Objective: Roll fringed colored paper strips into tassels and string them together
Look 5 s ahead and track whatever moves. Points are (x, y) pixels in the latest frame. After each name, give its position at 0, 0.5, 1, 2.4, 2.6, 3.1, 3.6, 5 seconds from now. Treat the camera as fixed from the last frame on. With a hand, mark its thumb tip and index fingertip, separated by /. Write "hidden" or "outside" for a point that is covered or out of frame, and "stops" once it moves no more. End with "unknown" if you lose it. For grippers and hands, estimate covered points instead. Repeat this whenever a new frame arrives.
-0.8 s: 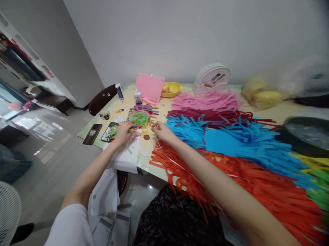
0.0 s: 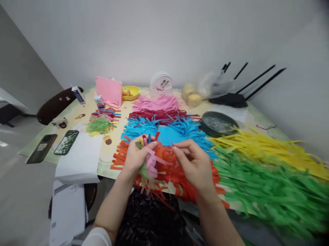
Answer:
bunch of multicolored paper tassels: (153, 161) (153, 164) (152, 164) (139, 153) (147, 158) (150, 158) (152, 165) (149, 158)
white ribbon with red threading needle: (170, 161) (165, 147) (165, 147) (181, 151) (157, 145) (157, 144) (173, 167) (156, 142)
left hand: (158, 143)/(154, 142) (159, 143)/(159, 143) (161, 146)/(158, 149) (133, 133)/(130, 133) (147, 140)/(146, 139) (150, 141)/(150, 139) (153, 153)/(162, 149) (147, 139)/(146, 139)
right hand: (174, 150)/(174, 152) (165, 147)/(165, 151) (164, 149)/(164, 144) (182, 144)/(179, 144) (158, 146)/(155, 147) (157, 145)/(154, 148) (158, 146)/(157, 146) (156, 145)/(154, 147)

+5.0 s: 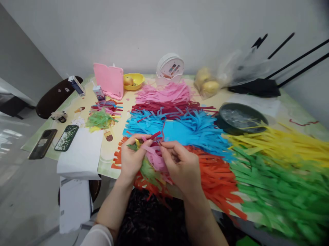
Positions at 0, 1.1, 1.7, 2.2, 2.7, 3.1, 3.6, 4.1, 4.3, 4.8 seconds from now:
bunch of multicolored paper tassels: (153, 163) (155, 162) (157, 161) (160, 165) (162, 152) (155, 160) (152, 156) (153, 158) (153, 158) (157, 159)
white ribbon with red threading needle: (161, 144) (163, 145) (165, 143) (186, 178) (209, 156) (190, 189) (160, 141) stops
left hand: (151, 140)/(149, 139) (152, 142)/(152, 140) (153, 142)/(153, 139) (158, 149)/(166, 147) (152, 137)/(153, 135) (159, 143)/(159, 145) (150, 138)/(150, 133) (152, 139)/(152, 134) (152, 139)/(151, 135) (152, 144)/(154, 141)
right hand: (162, 148)/(158, 150) (164, 149)/(161, 151) (167, 148)/(163, 150) (165, 144)/(162, 140) (242, 123)/(232, 121) (160, 134)/(155, 136) (162, 145)/(157, 148) (161, 146)/(158, 150) (161, 146)/(158, 150) (162, 143)/(161, 140)

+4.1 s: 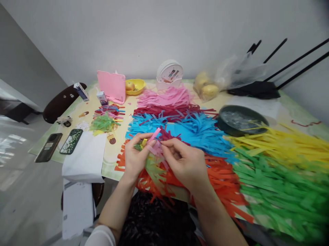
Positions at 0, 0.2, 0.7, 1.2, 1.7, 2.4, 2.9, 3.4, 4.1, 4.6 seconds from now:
bunch of multicolored paper tassels: (155, 159) (155, 159) (159, 159) (163, 156) (161, 162) (157, 153) (160, 156) (165, 156) (159, 154) (157, 153)
white ribbon with red threading needle: (161, 143) (161, 143) (163, 142) (193, 134) (163, 136) (163, 139) (167, 140) (192, 130) (166, 133) (162, 138)
left hand: (154, 141)/(154, 136) (154, 140)/(153, 137) (155, 145)/(156, 142) (160, 144)/(160, 142) (159, 143)/(166, 138) (154, 137)/(154, 134) (159, 141)/(154, 135) (163, 141)/(159, 133) (158, 140)/(159, 138) (155, 138)/(154, 134)
right hand: (163, 147)/(160, 151) (163, 147)/(160, 151) (164, 144)/(162, 142) (220, 121)/(221, 125) (163, 138)/(159, 137) (165, 144)/(161, 145) (164, 140)/(165, 131) (208, 120)/(208, 126) (166, 133)/(164, 133) (164, 142)/(159, 141)

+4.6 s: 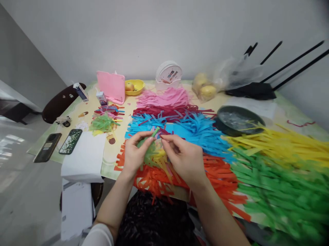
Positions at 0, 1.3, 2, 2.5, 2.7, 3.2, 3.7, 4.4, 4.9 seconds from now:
bunch of multicolored paper tassels: (106, 120) (106, 120) (106, 120) (99, 108) (109, 104) hidden hidden (167, 188) (168, 181)
white ribbon with red threading needle: (161, 137) hidden (176, 154) (176, 153) (179, 154) (181, 101) (195, 171) (179, 135) (173, 136)
left hand: (154, 138)/(154, 134) (127, 123)/(129, 123) (117, 119)/(119, 110) (120, 106)/(118, 103) (116, 95)/(115, 97) (178, 120)/(174, 118) (182, 124)/(175, 119) (166, 132)/(164, 132) (172, 140)/(164, 147)

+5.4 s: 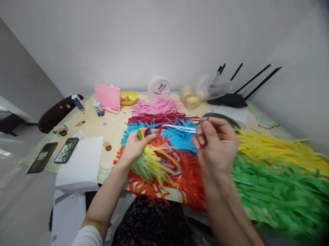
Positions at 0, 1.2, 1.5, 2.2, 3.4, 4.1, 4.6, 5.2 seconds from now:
bunch of multicolored paper tassels: (151, 159) (153, 165) (144, 158) (144, 155) (151, 158) (144, 160) (144, 157) (148, 164)
white ribbon with red threading needle: (180, 128) (176, 169) (203, 126) (166, 173) (168, 131) (178, 182) (178, 183) (179, 181)
left hand: (159, 135)/(155, 135) (161, 142)/(162, 143) (147, 129)/(148, 128) (141, 131)/(136, 127) (155, 136)/(158, 135) (146, 140)/(140, 137) (143, 137)/(141, 139) (154, 145)/(146, 149)
right hand: (195, 125)/(196, 125) (160, 136)/(161, 136) (234, 112)/(238, 116) (150, 134)/(146, 134) (180, 126)/(184, 126) (146, 137)/(143, 137) (151, 138)/(148, 140) (149, 143)/(145, 139)

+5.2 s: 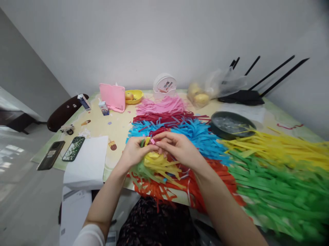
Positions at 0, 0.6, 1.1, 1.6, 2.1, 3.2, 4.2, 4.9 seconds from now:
bunch of multicolored paper tassels: (155, 165) (156, 163) (153, 158) (153, 158) (153, 158) (154, 166) (160, 156) (151, 165)
white ribbon with red threading needle: (188, 184) (189, 184) (184, 167) (180, 172) (177, 175) (179, 176) (177, 172) (169, 174)
left hand: (161, 146)/(152, 150) (163, 146)/(158, 152) (153, 134)/(158, 137) (153, 139)/(153, 137) (152, 138)/(155, 133) (159, 143)/(164, 138) (160, 162)/(162, 157) (149, 145)/(147, 141)
right hand: (156, 143)/(151, 140) (158, 139)/(159, 143) (173, 128)/(176, 124) (164, 133)/(164, 132) (161, 141)/(158, 141) (155, 142)/(148, 140) (165, 135)/(165, 134) (159, 148)/(154, 146)

